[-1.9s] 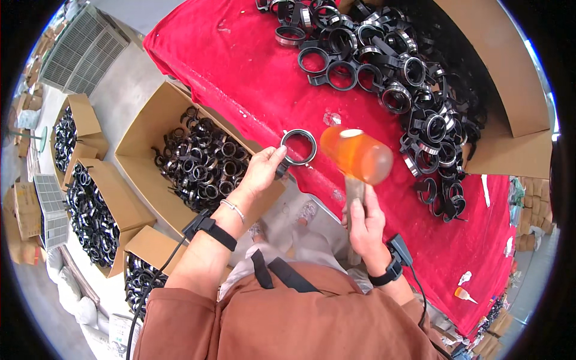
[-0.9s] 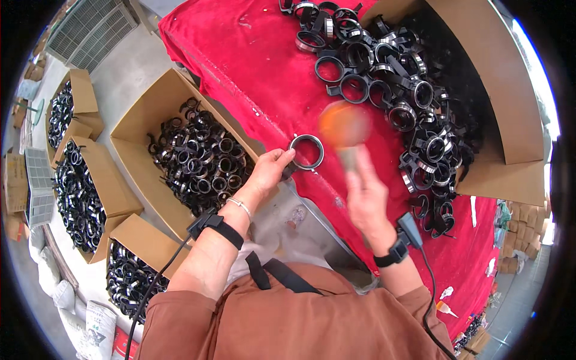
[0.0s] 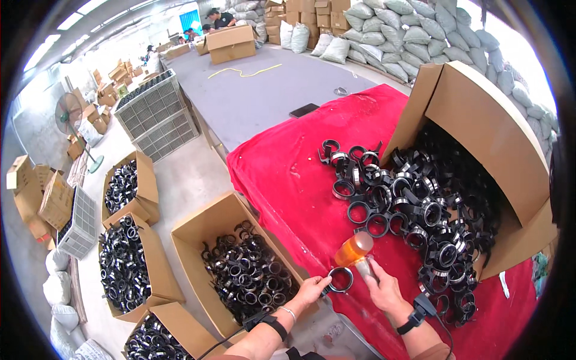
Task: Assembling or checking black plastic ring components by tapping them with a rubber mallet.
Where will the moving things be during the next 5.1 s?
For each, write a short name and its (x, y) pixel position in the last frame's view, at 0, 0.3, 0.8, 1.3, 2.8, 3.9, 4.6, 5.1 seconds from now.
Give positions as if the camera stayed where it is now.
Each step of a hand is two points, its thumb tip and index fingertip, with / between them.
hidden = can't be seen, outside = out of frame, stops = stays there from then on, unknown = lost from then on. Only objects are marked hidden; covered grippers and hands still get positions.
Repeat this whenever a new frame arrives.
orange rubber mallet with wooden handle: (357, 255) (351, 257) (371, 275) (371, 294) (395, 293) (385, 304) (357, 266) (360, 258)
black plastic ring with metal band: (377, 225) (377, 225) (377, 225) (377, 225) (377, 225) (343, 284) stops
left hand: (330, 277)/(329, 285) (331, 276)/(328, 286) (330, 279)/(328, 289) (327, 271)/(324, 281) (361, 240)/(360, 225) (331, 284)/(334, 292) stops
right hand: (367, 279)/(371, 262) (367, 273)/(370, 254) (374, 296)/(376, 280) (368, 317)/(377, 302) (391, 311)/(392, 302) (375, 329)/(380, 315) (363, 290)/(370, 271) (366, 287)/(372, 268)

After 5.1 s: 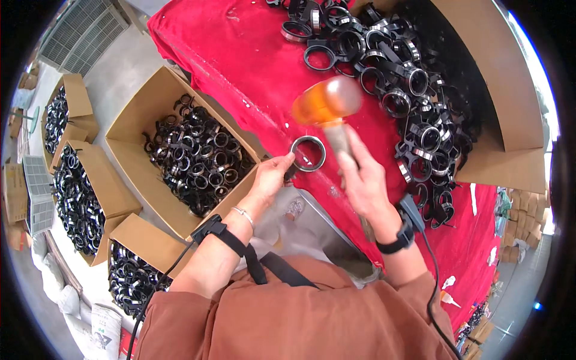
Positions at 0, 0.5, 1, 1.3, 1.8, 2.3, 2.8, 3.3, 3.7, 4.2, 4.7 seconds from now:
orange rubber mallet with wooden handle: (330, 113) (352, 143) (349, 185) (371, 184) (370, 185) (334, 146) (368, 162) (342, 124) (359, 101) (321, 117) (349, 124)
black plastic ring with metal band: (307, 154) (311, 152) (288, 157) hidden hidden hidden hidden hidden hidden hidden hidden
black plastic ring with metal band: (319, 58) (319, 58) (319, 58) (319, 58) (328, 58) (299, 148) (301, 143) (301, 144) (301, 144) stops
left hand: (292, 155)/(297, 165) (292, 155)/(297, 165) (267, 161)/(273, 168) (242, 120)/(230, 108) (327, 57)/(327, 51) (271, 172)/(276, 163) (288, 144)/(287, 157) stops
right hand: (341, 156)/(347, 130) (354, 180)/(360, 158) (348, 216)/(355, 197) (367, 213)/(373, 196) (368, 212)/(371, 197) (338, 181)/(346, 160) (354, 201)/(369, 175) (337, 169)/(353, 137) (354, 147)/(373, 116) (333, 157)/(338, 126) (352, 165)/(359, 142)

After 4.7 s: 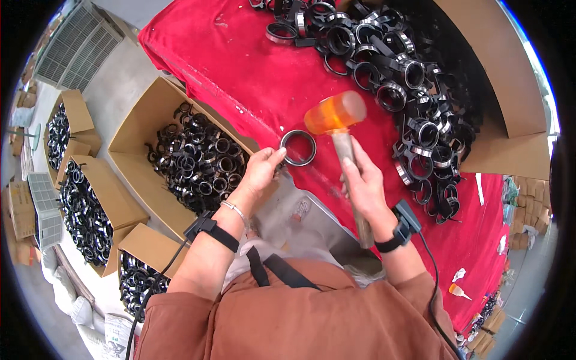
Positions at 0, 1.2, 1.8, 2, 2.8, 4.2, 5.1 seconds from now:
orange rubber mallet with wooden handle: (337, 123) (360, 178) (362, 181) (364, 180) (374, 139) (323, 116) (320, 116)
black plastic ring with metal band: (278, 4) (278, 4) outside outside (338, 178) (302, 150) (300, 152)
left hand: (283, 149)/(283, 162) (265, 72)/(256, 59) (301, 1)/outside outside (246, 359)/(181, 345) unknown
right hand: (344, 164)/(350, 140) (359, 211)/(368, 191) (361, 209)/(368, 192) (361, 206)/(368, 191) (350, 184)/(359, 174) (312, 154)/(315, 145) unknown

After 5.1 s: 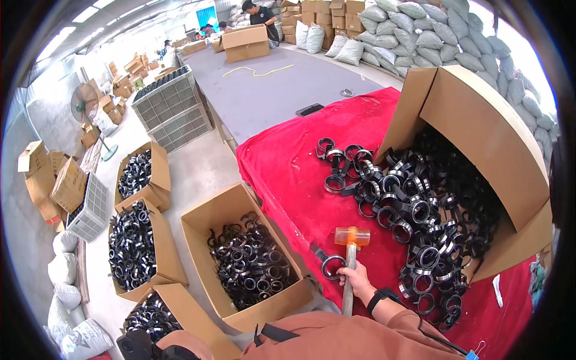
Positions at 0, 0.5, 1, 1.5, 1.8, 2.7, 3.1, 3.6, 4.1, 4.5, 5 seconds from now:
orange rubber mallet with wooden handle: (353, 245) (352, 245) (351, 243) (352, 244) (354, 244) (359, 248) (350, 244) (381, 278) (364, 292) (357, 296) (345, 256)

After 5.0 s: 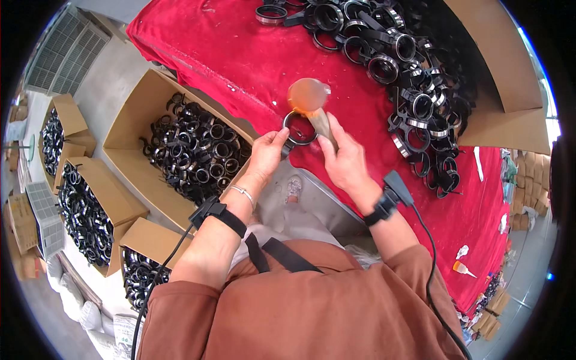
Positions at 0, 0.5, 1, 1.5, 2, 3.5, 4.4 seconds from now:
orange rubber mallet with wooden handle: (311, 105) (331, 109) (332, 109) (361, 142) (353, 140) (352, 143) (336, 172)
black plastic ring with metal band: (301, 127) (301, 129) (292, 134) (232, 144) hidden hidden hidden
black plastic ring with metal band: (271, 14) (271, 14) (271, 14) (271, 14) (271, 14) (302, 142) (305, 132)
left hand: (285, 130)/(290, 140) (285, 130)/(288, 142) (276, 138)/(281, 148) (216, 152)/(222, 161) (257, 32)/(259, 15) (292, 145)/(289, 158) (290, 136)/(294, 150)
right hand: (326, 137)/(335, 110) (338, 145)/(345, 122) (335, 147)/(341, 126) (364, 169)/(362, 158) (357, 165)/(354, 160) (347, 169)/(354, 167) (346, 202)/(353, 176)

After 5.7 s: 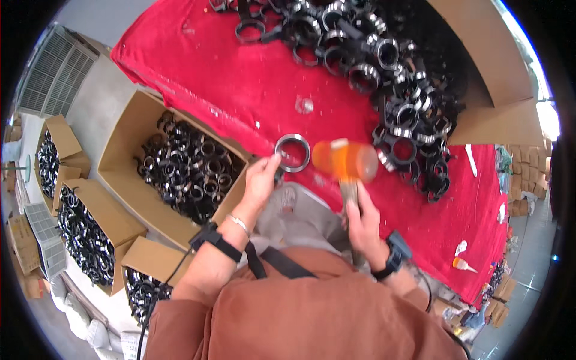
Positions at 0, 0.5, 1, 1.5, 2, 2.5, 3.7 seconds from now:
orange rubber mallet with wooden handle: (346, 169) (347, 179) (344, 181) (347, 181) (367, 105) (343, 125) (326, 190)
black plastic ring with metal band: (292, 153) (206, 167) hidden hidden hidden hidden hidden
black plastic ring with metal band: hidden (291, 3) (289, 6) outside (329, 141) (306, 148) (296, 150)
left hand: (276, 155)/(281, 169) (189, 172)/(178, 169) (280, 20)/(269, 8) outside (334, 126)/(343, 113) (296, 159)/(297, 169) (286, 154)/(287, 166)
right hand: (349, 204)/(355, 178) (352, 206)/(356, 188) (349, 208)/(353, 192) (351, 206)/(352, 193) (350, 148)/(345, 149) (317, 152)/(324, 153) (336, 220)/(342, 195)

